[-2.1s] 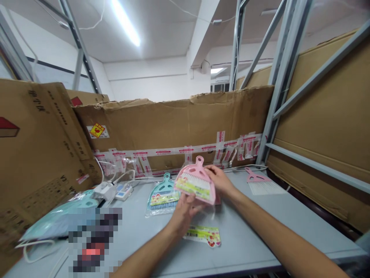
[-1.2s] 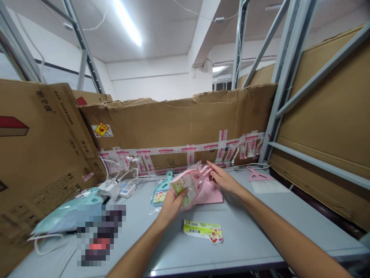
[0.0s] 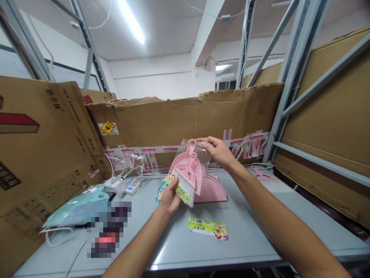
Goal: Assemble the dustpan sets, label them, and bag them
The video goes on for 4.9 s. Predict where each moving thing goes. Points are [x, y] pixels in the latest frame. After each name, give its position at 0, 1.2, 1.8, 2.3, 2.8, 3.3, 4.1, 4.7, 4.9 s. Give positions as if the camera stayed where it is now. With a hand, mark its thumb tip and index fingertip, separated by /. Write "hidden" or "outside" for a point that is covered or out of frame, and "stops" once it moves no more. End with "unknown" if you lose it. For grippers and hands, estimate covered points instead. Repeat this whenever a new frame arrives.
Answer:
pink dustpan: [188, 171] [175, 173] [207, 177] [222, 189] [222, 189] [241, 180] [246, 183] stops
pink brush with white bristles: [187, 181] [181, 176] [211, 182] [225, 176] [259, 182] [268, 183] stops
green label card: [180, 189] [184, 196] [192, 210] [215, 220] [216, 221] [204, 217] stops
clear plastic bag: [195, 154] [128, 169] stops
pink dustpan: [212, 189] [212, 189] [212, 189] [212, 189] [212, 189] [212, 189] [198, 184] [200, 180] [205, 185]
teal dustpan: hidden hidden hidden hidden hidden hidden [218, 186] [240, 176] [241, 173]
clear plastic bag: hidden hidden hidden hidden hidden hidden [219, 201] [246, 187] [246, 184]
left hand: [179, 178]/[180, 172] [174, 178]/[179, 173] [206, 204]/[208, 206] [228, 240]/[215, 213] [225, 234]/[219, 217] [206, 199]/[206, 193] [182, 182]/[180, 190] [183, 180]/[182, 188] [189, 182]/[188, 188]
right hand: [200, 143]/[201, 147] [141, 183]/[135, 182] [212, 172]/[215, 174] [228, 164]/[227, 167] [243, 167]/[244, 169] [246, 175]/[247, 178] [202, 176]/[200, 175] [233, 164]/[232, 164] [236, 161]/[236, 162]

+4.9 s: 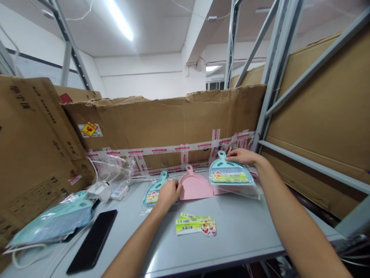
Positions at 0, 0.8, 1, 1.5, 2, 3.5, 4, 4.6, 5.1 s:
teal dustpan: [230, 172] [187, 178] [184, 180] [175, 171] [174, 168] hidden [155, 175] [198, 177] [204, 184]
teal brush with blue bristles: [231, 175] [184, 180] [181, 182] [175, 176] [171, 175] hidden [156, 181] [201, 182] [216, 176]
green label card: [230, 178] [179, 182] [176, 184] [171, 185] [167, 187] hidden [166, 188] [190, 207] [197, 224]
clear plastic bag: [234, 182] [183, 178] [180, 180] [180, 169] [187, 155] [113, 180] [119, 175] stops
left hand: [179, 183]/[178, 190] [185, 186]/[185, 183] [182, 184]/[182, 182] [174, 179]/[175, 174] [170, 179]/[171, 172] unknown
right hand: [224, 161]/[225, 161] [199, 165]/[200, 168] [199, 168]/[196, 170] [191, 161]/[193, 165] [190, 149]/[192, 153] [119, 204]/[109, 202] [154, 170]/[150, 168] [203, 174]/[205, 177] [217, 163]/[217, 166]

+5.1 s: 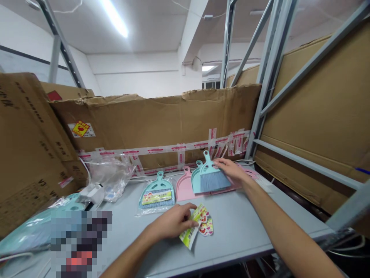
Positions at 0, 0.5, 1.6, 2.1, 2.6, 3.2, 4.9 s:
teal brush with blue bristles: [212, 175] [246, 175] [250, 179] stops
teal dustpan: [157, 193] [157, 193] [164, 192] [167, 177] [170, 178] [163, 171] hidden
teal brush with blue bristles: [157, 195] [157, 195] [164, 194] [166, 178] [169, 179] [162, 174] hidden
green label card: [157, 198] [157, 198] [164, 197] [165, 177] [165, 180] [160, 178] hidden
clear plastic bag: [156, 201] [156, 201] [162, 199] [165, 179] [168, 178] [166, 169] [121, 170]
left hand: [198, 226]/[197, 215] [198, 224]/[197, 212] [154, 180]/[154, 183] [159, 174]/[167, 176] [170, 183]/[170, 181] [164, 177]/[164, 173] unknown
right hand: [214, 162]/[214, 165] [246, 165]/[247, 168] [168, 171]/[170, 166] [184, 163]/[185, 161] [188, 169]/[184, 163] [179, 166]/[182, 170] [137, 181]/[129, 178]

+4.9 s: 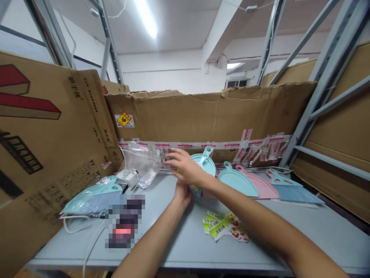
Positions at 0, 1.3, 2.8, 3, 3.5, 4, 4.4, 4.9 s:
teal dustpan: [238, 183] [238, 183] [224, 184] [218, 183] [220, 183] [224, 181] [224, 181] [221, 176]
teal dustpan: hidden [185, 188] [168, 183] [160, 184] [159, 185] [170, 185] stops
teal brush with blue bristles: hidden [231, 169] [321, 186] [321, 186] [321, 186] [321, 186] [296, 185] [298, 187]
green label card: hidden [218, 213] [225, 224] stops
clear plastic bag: [156, 158] [145, 159] stops
right hand: [172, 170]/[165, 166] [216, 157]/[212, 162] [230, 178]/[227, 171] [225, 177]/[225, 176] [226, 177]/[232, 178] [261, 160]/[264, 163] [265, 167]/[272, 169] [265, 170]/[267, 170]

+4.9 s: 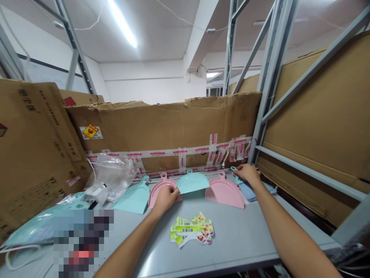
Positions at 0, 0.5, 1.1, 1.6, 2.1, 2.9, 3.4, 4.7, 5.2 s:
teal dustpan: [192, 182] [185, 172] [180, 174] [180, 177] [182, 178] [186, 182] [189, 183] [184, 192] [183, 192]
teal brush with blue bristles: [246, 186] [235, 168] [213, 179] [203, 175] [196, 184] [187, 185] [190, 187] [176, 197] [175, 197]
left hand: [177, 190]/[175, 198] [177, 184]/[176, 184] [173, 184]/[171, 175] [173, 184]/[171, 175] unknown
right hand: [234, 171]/[237, 170] [239, 150]/[235, 151] [216, 172]/[211, 171] [209, 170]/[209, 166] [200, 183]/[199, 173] [196, 183]/[196, 172] [198, 178]/[198, 174] [189, 187]/[190, 192] [186, 190]/[186, 187]

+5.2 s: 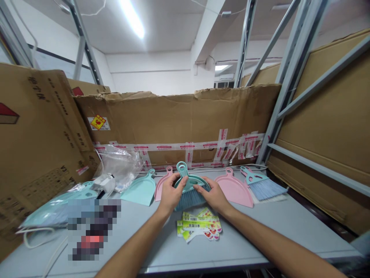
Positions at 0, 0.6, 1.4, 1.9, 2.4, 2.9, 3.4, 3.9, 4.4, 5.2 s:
teal brush with blue bristles: [189, 192] [189, 193] [189, 193] [193, 189] [191, 190] [190, 190] [191, 189] [193, 186] [189, 186] [186, 189]
left hand: [188, 176]/[187, 176] [188, 176]/[187, 178] [185, 175]/[185, 179] [191, 181]/[192, 175] [188, 178]/[190, 172] [185, 176]/[188, 171] [184, 175]/[188, 176] [190, 183]/[193, 177] [188, 180]/[189, 175] [183, 172]/[183, 169]
right hand: [194, 185]/[193, 182] [193, 185]/[193, 182] [197, 184]/[194, 176] [200, 178]/[198, 169] [205, 184]/[195, 166] [204, 187]/[193, 166] [198, 182]/[191, 169] [199, 173]/[192, 159] [195, 171]/[183, 154] [192, 179]/[191, 174]

